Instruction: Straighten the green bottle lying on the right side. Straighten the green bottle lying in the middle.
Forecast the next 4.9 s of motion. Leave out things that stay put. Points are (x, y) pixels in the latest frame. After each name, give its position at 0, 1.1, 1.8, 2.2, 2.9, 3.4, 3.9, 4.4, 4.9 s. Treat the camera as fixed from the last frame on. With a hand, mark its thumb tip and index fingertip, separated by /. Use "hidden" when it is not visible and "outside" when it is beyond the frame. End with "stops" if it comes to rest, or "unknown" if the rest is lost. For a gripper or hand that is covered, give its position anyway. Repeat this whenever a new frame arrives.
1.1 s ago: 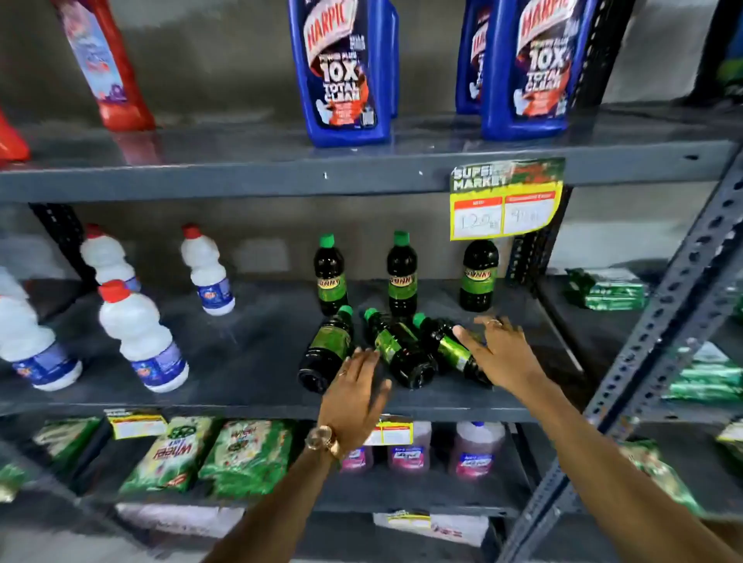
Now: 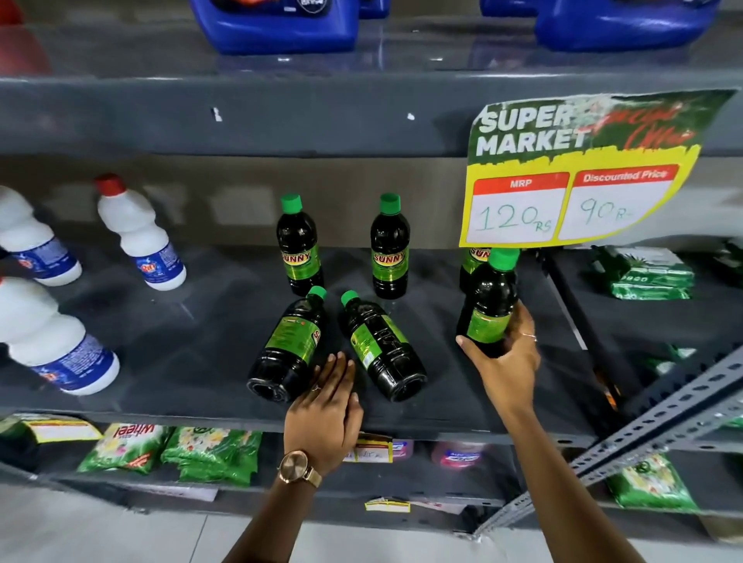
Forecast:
dark bottle with green cap and label: (490, 305) (505, 310) (527, 376) stops
dark bottle with green cap and label: (382, 347) (382, 347) (382, 347) (382, 347) (388, 307) (395, 318) (391, 305) (388, 307) (384, 354)
left hand: (353, 395)/(351, 365) (353, 396)/(351, 365) (365, 527)/(348, 458) (289, 515)/(289, 454) (249, 342)/(242, 311) (249, 349)/(248, 313) stops
right hand: (458, 339)/(508, 302) (466, 358)/(499, 328) (485, 450)/(528, 386) (381, 522)/(431, 456) (351, 324)/(389, 321) (354, 345)/(408, 312) (340, 336)/(402, 313) (343, 339)/(394, 321) (358, 412)/(384, 378)

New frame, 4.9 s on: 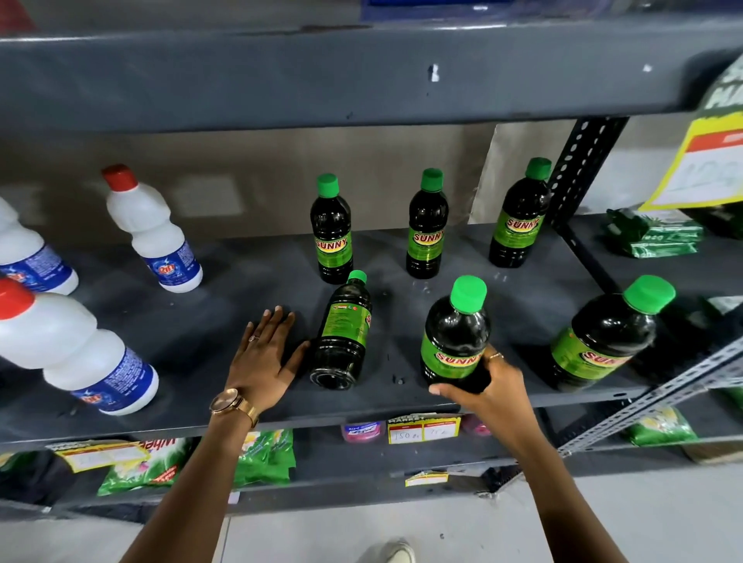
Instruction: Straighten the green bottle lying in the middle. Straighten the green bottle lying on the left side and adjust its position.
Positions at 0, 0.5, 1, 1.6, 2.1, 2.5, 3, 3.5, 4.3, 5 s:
dark bottle with green cap and label: (454, 333) (464, 345) (461, 345) (461, 345) (461, 345) (461, 345) (461, 345) (461, 345) (461, 345) (446, 345)
dark bottle with green cap and label: (342, 331) (342, 331) (342, 331) (346, 310) (342, 296) (339, 296) (342, 295) (341, 345) (325, 350) (322, 355)
left hand: (304, 345)/(290, 313) (302, 345)/(289, 313) (290, 364)/(282, 322) (277, 355)/(268, 324) (274, 355)/(266, 314) (274, 356)/(267, 314) (274, 358)/(266, 316) (275, 358)/(268, 317) (351, 414)/(316, 369) (370, 403)/(323, 374)
right hand: (432, 393)/(455, 357) (443, 408)/(463, 367) (372, 442)/(383, 435) (315, 313)/(355, 307) (301, 337)/(353, 300) (296, 336)/(350, 302) (319, 353)/(350, 314) (324, 419)/(350, 363) (442, 409)/(486, 377) (429, 405)/(454, 353)

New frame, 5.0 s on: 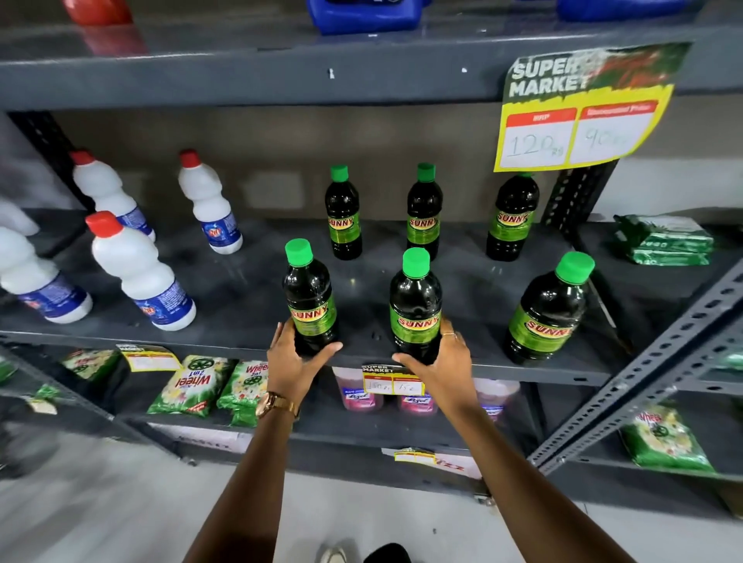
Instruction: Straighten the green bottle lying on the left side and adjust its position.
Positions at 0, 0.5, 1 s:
left hand: (341, 342)/(312, 319) (442, 363)/(390, 316) (442, 356)/(399, 322)
right hand: (393, 355)/(427, 320) (493, 359)/(553, 339) (508, 362)/(556, 334)

